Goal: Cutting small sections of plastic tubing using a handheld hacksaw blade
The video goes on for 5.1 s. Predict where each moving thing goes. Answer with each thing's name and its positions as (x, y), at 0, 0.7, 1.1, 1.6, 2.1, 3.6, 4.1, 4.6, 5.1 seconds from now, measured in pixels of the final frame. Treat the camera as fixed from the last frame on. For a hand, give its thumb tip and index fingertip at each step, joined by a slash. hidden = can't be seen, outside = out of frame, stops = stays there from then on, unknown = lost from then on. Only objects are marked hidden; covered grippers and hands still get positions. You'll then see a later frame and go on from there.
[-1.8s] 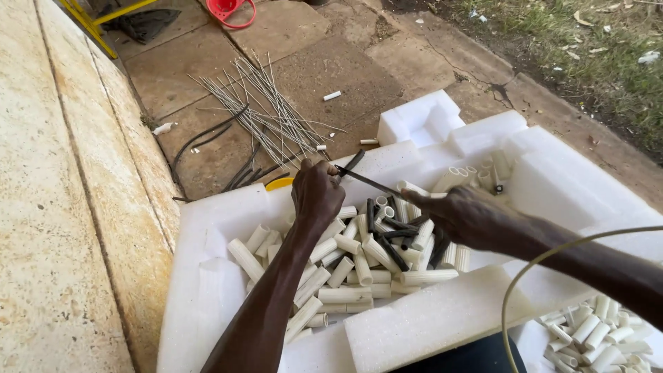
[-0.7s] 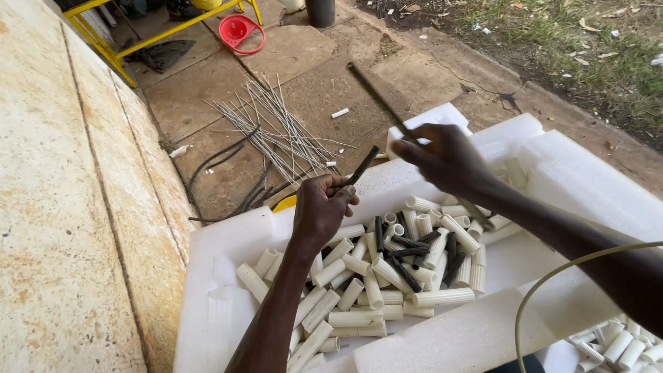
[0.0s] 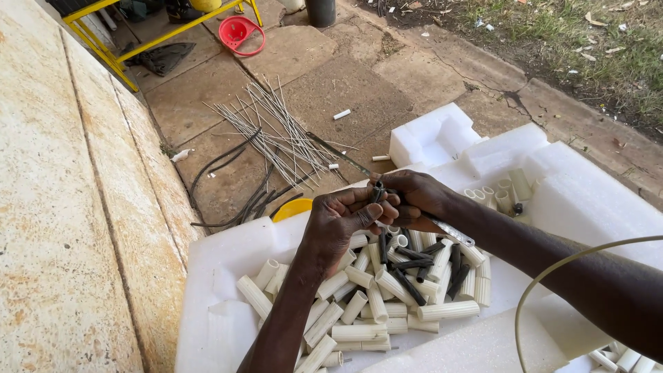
metal hacksaw blade: (392, 188) (388, 171) (388, 200) (409, 214) (408, 216) (400, 213) (431, 233) (473, 204) (378, 186)
short black plastic tube: (379, 194) (362, 193) (369, 192) (369, 192) (372, 193) (374, 194) (372, 195) (361, 184) (364, 182)
left hand: (383, 205)/(386, 194) (365, 200)/(360, 190) (364, 200)/(362, 192) (363, 200)/(358, 199) (367, 203)/(360, 203) (373, 204)/(364, 203) (364, 199)/(355, 200) (350, 189)/(350, 192) (348, 183)/(355, 183)
right hand: (376, 181)/(380, 198) (390, 178)/(379, 167) (393, 210)/(406, 217) (416, 228)/(423, 229) (414, 228)/(420, 231) (398, 224)/(406, 226) (432, 243)/(443, 250) (474, 219)/(489, 231) (371, 173)/(383, 199)

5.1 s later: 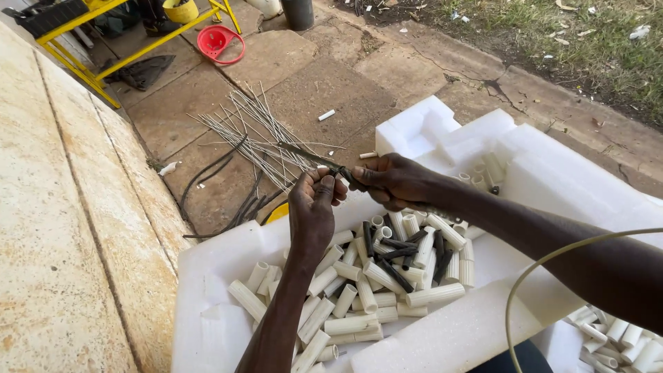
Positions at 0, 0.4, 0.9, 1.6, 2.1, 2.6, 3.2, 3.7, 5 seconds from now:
metal hacksaw blade: (357, 178) (370, 179) (369, 180) (369, 199) (363, 199) (360, 200) (378, 212) (383, 217) (372, 177)
short black plastic tube: (344, 175) (329, 180) (347, 191) (350, 190) (353, 190) (349, 189) (349, 192) (353, 195) (368, 186)
left hand: (328, 178)/(336, 177) (334, 179)/(331, 170) (343, 197)/(347, 202) (347, 198)/(348, 204) (343, 197)/(343, 204) (342, 198)/(346, 206) (338, 206)/(345, 209) (338, 206)/(347, 211) (363, 199)/(370, 198)
right hand: (349, 166)/(364, 191) (353, 171)/(363, 187) (360, 181)/(370, 187) (382, 214)/(383, 212) (370, 211)/(370, 206) (362, 209)/(366, 211) (375, 220)/(377, 221) (380, 226)/(382, 228) (359, 180)/(369, 189)

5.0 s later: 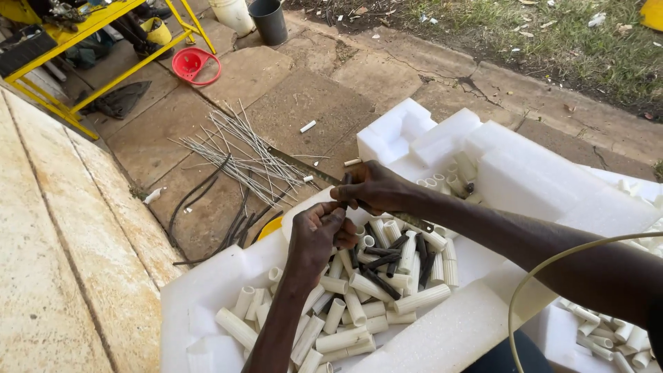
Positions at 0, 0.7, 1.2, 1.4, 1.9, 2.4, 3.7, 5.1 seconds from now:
metal hacksaw blade: (347, 188) (343, 191) (346, 204) (343, 194) (344, 213) (343, 190) (373, 218) (392, 224)
short black plastic tube: (345, 197) (341, 208) (350, 220) (358, 208) (360, 226) (357, 214) (347, 210) (364, 215)
left hand: (341, 210)/(349, 208) (333, 213)/(336, 214) (345, 217)/(349, 216) (340, 203)/(347, 203) (363, 228)/(350, 239) (345, 203)/(356, 227) (345, 218)/(344, 225) (368, 218)/(360, 219)
right hand: (335, 192)/(346, 200) (339, 191)/(351, 208) (337, 217)/(353, 230) (340, 200)/(351, 217) (336, 222)/(359, 240) (338, 194)/(359, 221) (374, 226)/(385, 232) (379, 223)/(400, 233)

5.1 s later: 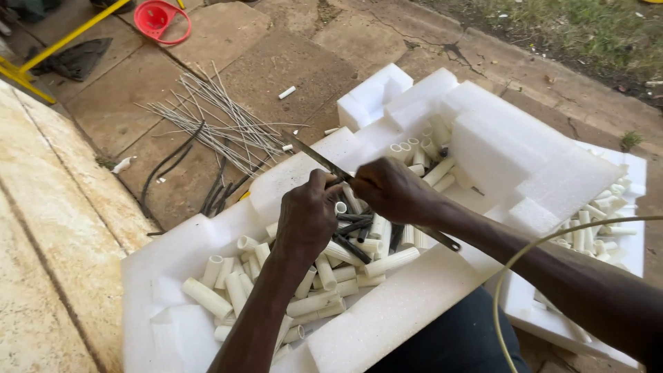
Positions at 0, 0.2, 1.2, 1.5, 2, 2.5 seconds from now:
metal hacksaw blade: (365, 189) (379, 233) (327, 183) (288, 159) (315, 155) (358, 152)
short black plastic tube: (338, 180) (307, 183) (317, 211) (302, 181) hidden hidden
left hand: (341, 183)/(333, 185) (301, 171)/(296, 175) (312, 178)/(321, 203) (273, 158)/(284, 192) (327, 190)/(331, 204) (312, 176)/(315, 182)
right hand: (352, 187)/(373, 198) (344, 223)/(364, 235) (310, 203)/(320, 211) (274, 168)/(292, 182) (306, 161)/(324, 177) (331, 173)/(331, 142)

